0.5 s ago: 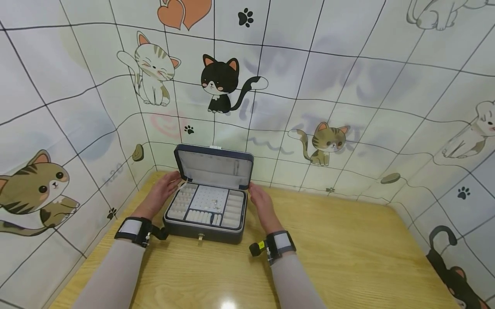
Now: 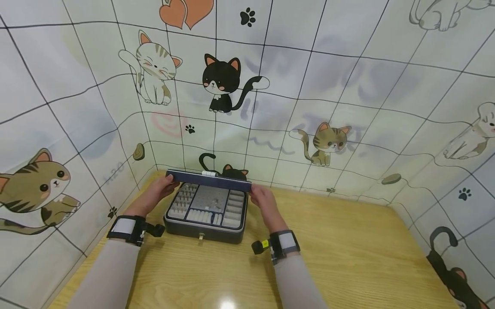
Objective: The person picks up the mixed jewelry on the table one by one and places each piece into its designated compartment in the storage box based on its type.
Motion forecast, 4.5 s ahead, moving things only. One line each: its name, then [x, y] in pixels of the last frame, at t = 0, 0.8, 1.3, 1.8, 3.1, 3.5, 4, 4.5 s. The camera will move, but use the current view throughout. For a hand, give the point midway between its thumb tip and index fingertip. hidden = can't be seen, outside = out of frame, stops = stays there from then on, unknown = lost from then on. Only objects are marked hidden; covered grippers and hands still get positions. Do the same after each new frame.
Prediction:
navy jewelry box lid: [209, 179] [208, 181] [210, 184] [209, 192] [209, 198] stops
left hand: [179, 176] [182, 183] [183, 184] [182, 192] [183, 200] stops
right hand: [253, 186] [252, 189] [252, 191] [250, 199] [249, 206] stops

